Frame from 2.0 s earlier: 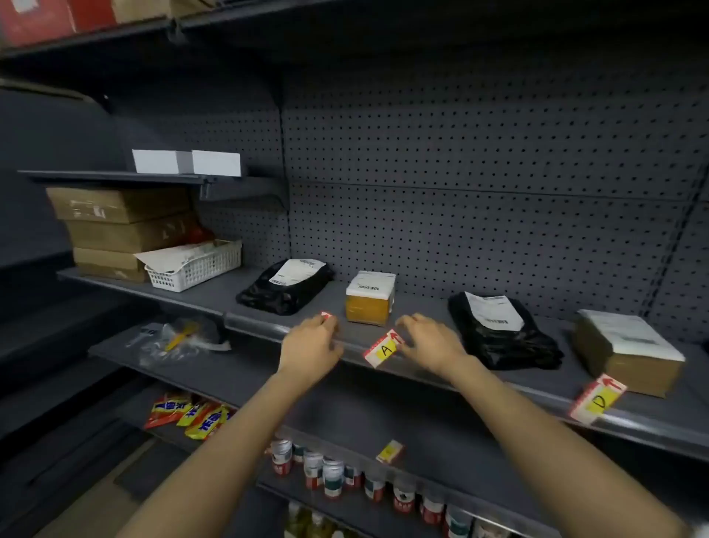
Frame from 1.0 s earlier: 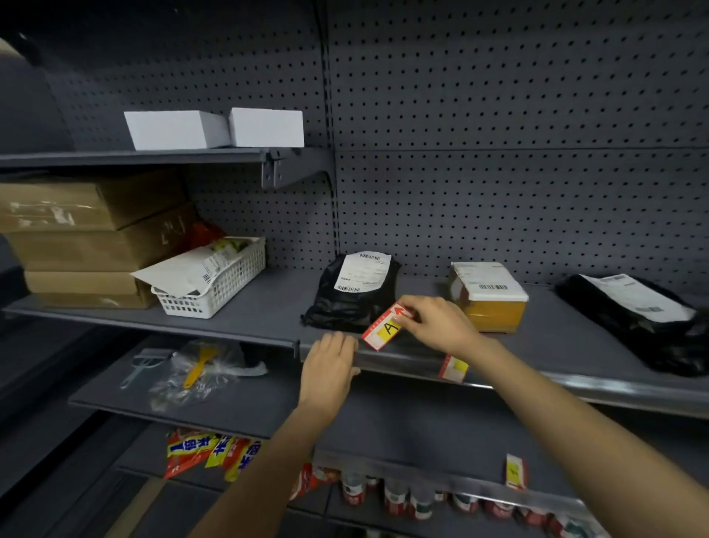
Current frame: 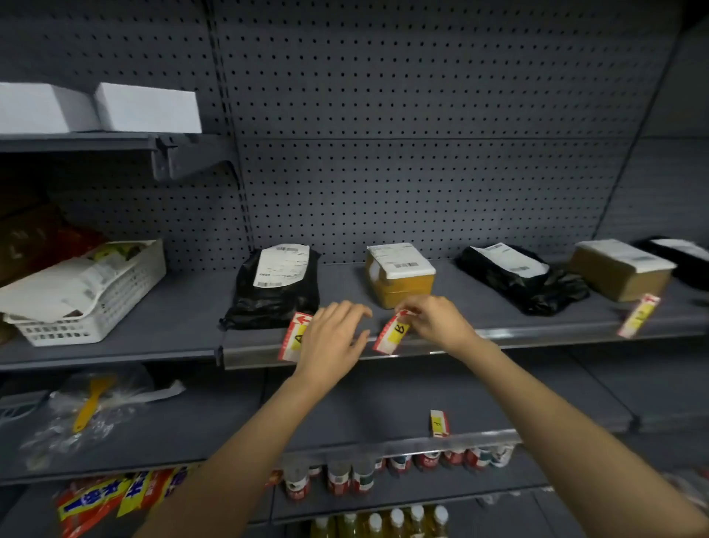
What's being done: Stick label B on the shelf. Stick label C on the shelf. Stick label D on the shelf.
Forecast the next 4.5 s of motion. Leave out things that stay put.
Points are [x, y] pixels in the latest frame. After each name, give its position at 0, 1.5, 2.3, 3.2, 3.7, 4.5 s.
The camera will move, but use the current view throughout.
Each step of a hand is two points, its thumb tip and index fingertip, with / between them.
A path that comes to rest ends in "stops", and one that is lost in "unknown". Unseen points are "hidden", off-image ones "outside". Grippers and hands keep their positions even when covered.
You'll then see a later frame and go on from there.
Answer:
red and yellow label B: [392, 332] hidden hidden [427, 330] stops
red and yellow label C: hidden outside outside [592, 294] [581, 313] [584, 319]
red and yellow label D: [638, 316] [638, 316] [638, 316] [638, 316] [638, 316] [670, 319]
left hand: [364, 332]/[366, 318] outside outside [568, 350]/[567, 317] [562, 354]/[563, 337] [682, 317]/[686, 301]
right hand: [402, 320]/[398, 317] outside outside [602, 279]/[601, 275] [596, 297]/[593, 297] [697, 311]/[686, 308]

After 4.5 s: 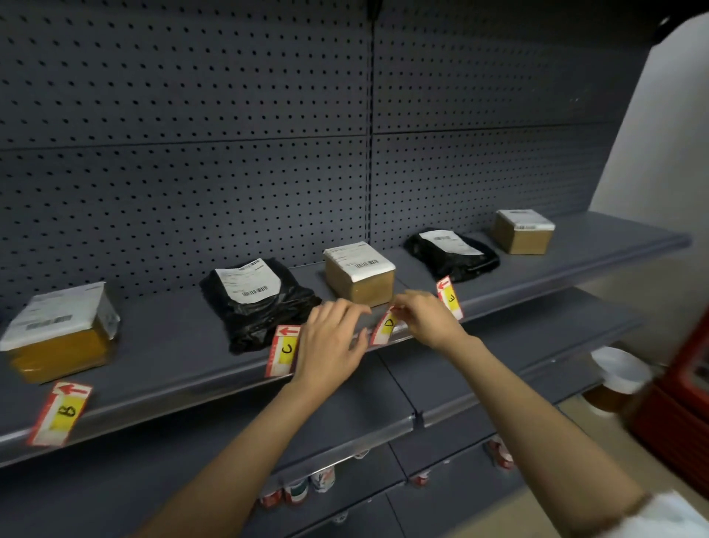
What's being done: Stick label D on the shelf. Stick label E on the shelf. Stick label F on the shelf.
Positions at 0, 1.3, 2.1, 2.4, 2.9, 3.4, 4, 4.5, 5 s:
red and yellow label E: [449, 298] [449, 298] [449, 298] [449, 298] [449, 298] [449, 298] [494, 290] [513, 282] [513, 282]
red and yellow label F: [197, 484] [197, 484] [231, 468] [298, 447] [481, 415] [524, 327] [527, 279] [561, 263] [579, 262]
left hand: [364, 332]/[365, 314] [162, 518]/[149, 519] [223, 489]/[210, 481] [296, 470]/[284, 457] [498, 452]/[486, 432] [460, 309]/[427, 283] [491, 283]/[493, 276] [562, 268]/[563, 254] [574, 289]/[575, 271]
right hand: [400, 316]/[393, 313] [215, 483]/[208, 470] [256, 466]/[256, 452] [300, 457]/[304, 448] [502, 430]/[501, 400] [547, 329]/[546, 314] [546, 278]/[545, 267] [583, 255]/[578, 252] [601, 250]/[595, 249]

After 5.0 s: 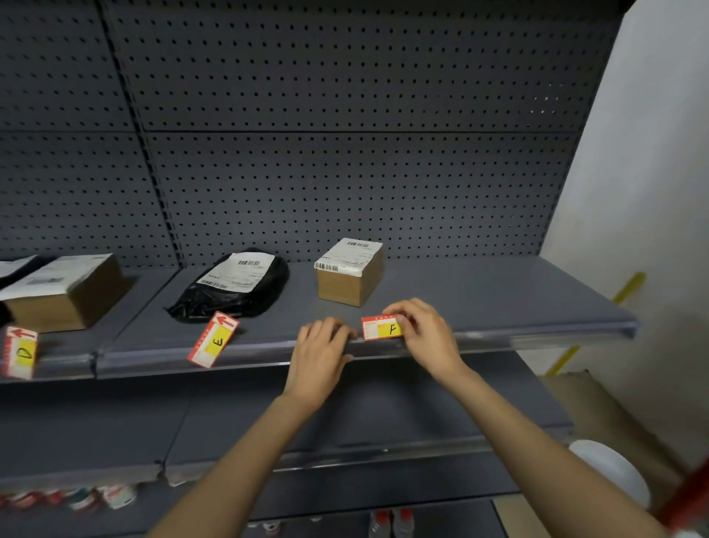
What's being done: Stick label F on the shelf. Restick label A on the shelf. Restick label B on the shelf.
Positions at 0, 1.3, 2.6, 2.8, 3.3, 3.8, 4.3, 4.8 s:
left hand: [347, 365]/[349, 340] outside outside outside outside outside outside outside
right hand: [399, 318]/[385, 315] [8, 372]/outside outside outside outside outside outside outside

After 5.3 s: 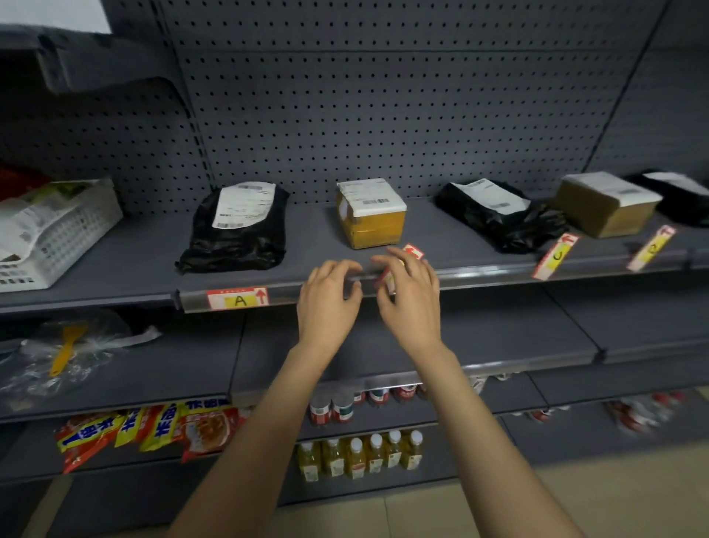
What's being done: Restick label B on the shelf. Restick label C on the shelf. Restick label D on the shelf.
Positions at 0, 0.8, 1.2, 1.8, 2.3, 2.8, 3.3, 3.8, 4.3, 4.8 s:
red and yellow label B: [405, 262] [384, 283] [376, 288] [368, 287] stops
red and yellow label C: [555, 255] [555, 255] [555, 255] [555, 255] [554, 256] [551, 263] [538, 269] [547, 272] stops
red and yellow label D: [651, 247] [651, 247] [651, 247] [651, 247] [651, 247] [651, 247] [651, 247] [651, 247] [656, 258] [628, 266]
left hand: [355, 285]/[359, 269] [363, 293]/[371, 268] [364, 301]/[363, 272] [437, 278]/[439, 259] [540, 268]/[539, 246] [541, 266]/[542, 248] [534, 276]/[535, 261] [570, 266]/[572, 248] [652, 264]/[652, 243] [637, 273]/[638, 252]
right hand: [385, 284]/[376, 258] [410, 268]/[404, 265] [411, 280]/[408, 271] [504, 279]/[506, 257] [572, 256]/[577, 223] [578, 247]/[575, 244] [564, 267]/[560, 255] [626, 253]/[624, 233] [691, 243]/[683, 244] [674, 258]/[667, 254]

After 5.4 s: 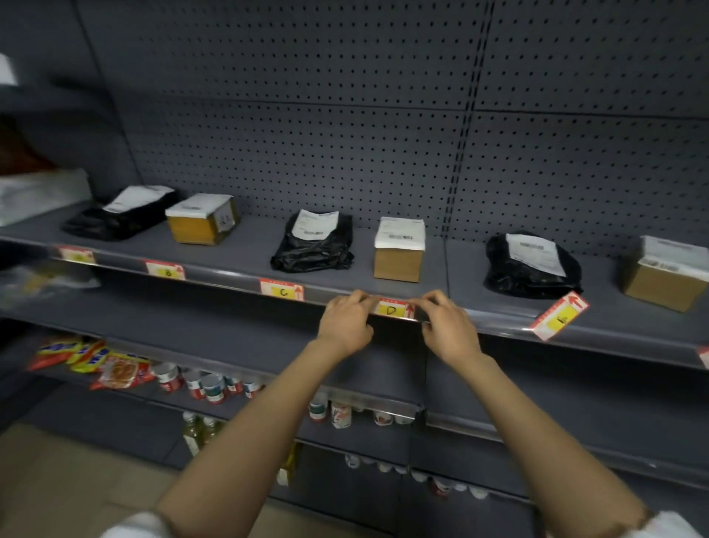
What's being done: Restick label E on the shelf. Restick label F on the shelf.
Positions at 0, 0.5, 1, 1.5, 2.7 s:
red and yellow label E: [558, 316] [558, 316] [557, 318] [579, 338] [551, 332]
red and yellow label F: [703, 356] [703, 356] [703, 356] [703, 356] outside
left hand: [368, 327]/[377, 294] [372, 318]/[380, 294] [529, 330]/[540, 304] [564, 350]/[573, 323] outside
right hand: [425, 324]/[409, 300] [426, 328]/[413, 301] [581, 345]/[567, 313] [617, 346]/[597, 324] outside

